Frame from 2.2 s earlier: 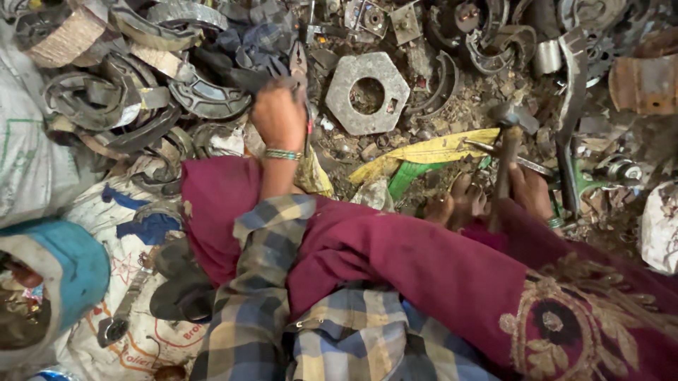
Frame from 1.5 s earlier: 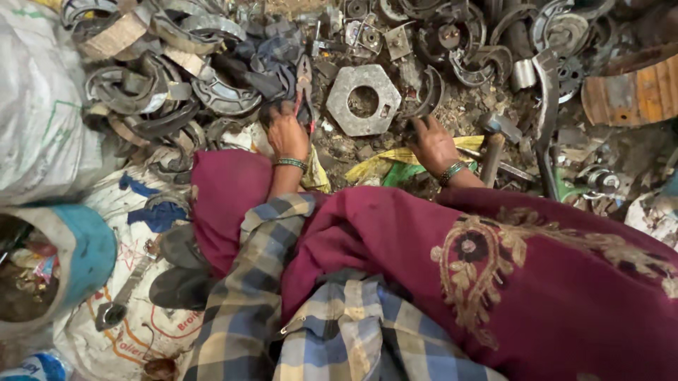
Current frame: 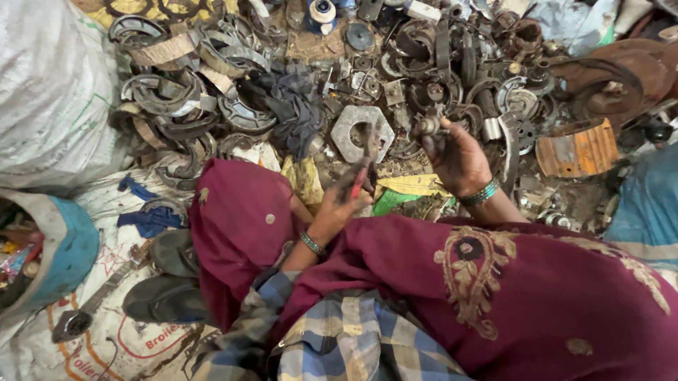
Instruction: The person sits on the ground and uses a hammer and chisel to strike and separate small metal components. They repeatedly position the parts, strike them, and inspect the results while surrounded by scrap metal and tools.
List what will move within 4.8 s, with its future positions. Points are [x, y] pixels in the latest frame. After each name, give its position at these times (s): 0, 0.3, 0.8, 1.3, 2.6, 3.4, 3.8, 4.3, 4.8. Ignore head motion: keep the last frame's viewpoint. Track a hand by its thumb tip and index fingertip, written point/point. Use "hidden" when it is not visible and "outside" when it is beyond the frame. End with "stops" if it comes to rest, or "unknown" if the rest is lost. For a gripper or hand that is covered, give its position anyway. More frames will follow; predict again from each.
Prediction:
small sledge hammer with wooden handle: hidden hidden hidden hidden [471, 185] [409, 161] [509, 154] [397, 155] [431, 165]
red-handled pliers: [364, 169] [382, 171] [387, 177] [386, 177] [358, 188] [362, 178] [351, 173] [341, 175] [319, 163]
small round metal fitting: [429, 126] [416, 133] [409, 143] [409, 144] [365, 159] [365, 153] [357, 148] [356, 142] [356, 142]
left hand: [369, 200]/[365, 173] [388, 211]/[382, 177] [395, 219]/[384, 183] [391, 214]/[373, 173] [367, 210]/[349, 203] [368, 198]/[353, 203] [361, 194]/[349, 194] [357, 190]/[344, 196] [337, 183]/[311, 168]
right hand: [448, 120]/[436, 119] [435, 132]/[431, 130] [422, 143]/[429, 137] [419, 149]/[428, 141] [443, 245]/[444, 236] [422, 216]/[432, 189] [457, 189]/[478, 183] [411, 205]/[419, 181] [428, 203]/[446, 182]

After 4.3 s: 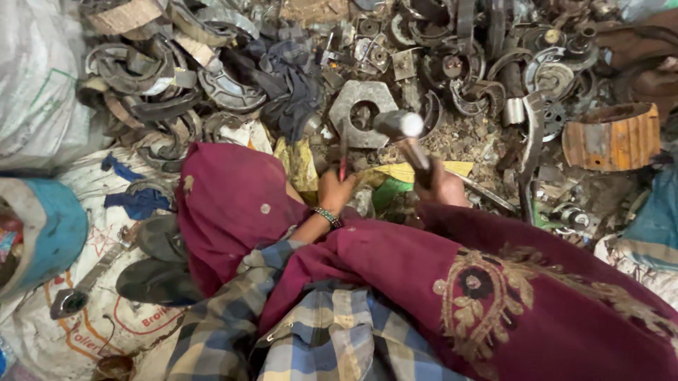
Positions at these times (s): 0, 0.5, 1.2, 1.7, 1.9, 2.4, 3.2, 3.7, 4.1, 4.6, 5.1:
small sledge hammer with wooden handle: [405, 134] [441, 149] [418, 186] [422, 156] stops
red-handled pliers: [343, 153] [320, 139] [318, 133] stops
small round metal fitting: [361, 114] [361, 114] [351, 130] [381, 159] [416, 205] [427, 221] [422, 228] [424, 230] [427, 222] [430, 219] [431, 207]
left hand: [361, 168]/[347, 172] [340, 159]/[313, 141] [363, 133]/[345, 127] [391, 167]/[389, 166] [411, 193]/[410, 196] [419, 208]/[423, 205] [425, 201]/[415, 206] [429, 202]/[421, 202] [428, 211]/[433, 190] [428, 229]/[431, 207] [431, 219]/[432, 198]
right hand: [417, 186]/[428, 161] [435, 186]/[457, 165] [423, 244]/[436, 226] [446, 239]/[457, 212] [438, 213]/[435, 199] [447, 228]/[421, 229] [418, 247]/[416, 228] [428, 243]/[423, 216] [423, 241]/[426, 224] [426, 241]/[425, 221] [442, 229]/[431, 212]

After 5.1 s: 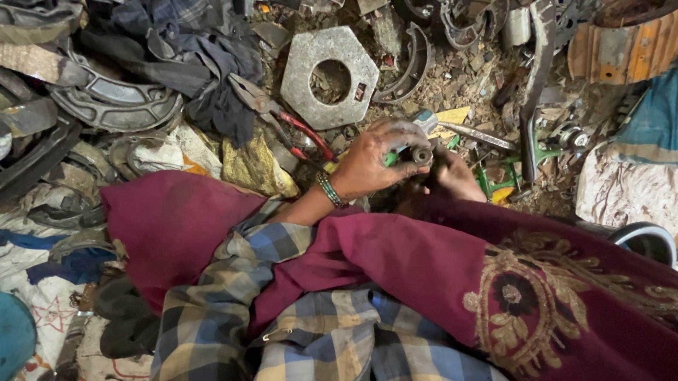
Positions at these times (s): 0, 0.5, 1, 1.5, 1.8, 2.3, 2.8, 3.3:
small round metal fitting: [422, 156] [428, 149] [430, 155] [436, 167] [432, 163] [431, 163] [428, 157] [422, 163]
left hand: [425, 173]/[423, 148] [420, 153]/[418, 128] [421, 154]/[431, 126] [415, 139]/[405, 141] [416, 150]/[418, 130] [412, 139]/[395, 138] [417, 147]/[417, 129] [404, 135]/[374, 146]
right hand: [435, 175]/[419, 152] [431, 157]/[448, 146] [433, 162]/[432, 148] [419, 167]/[429, 148] [422, 171]/[432, 152] [416, 170]/[423, 145] [418, 175]/[432, 146] [412, 179]/[419, 148]

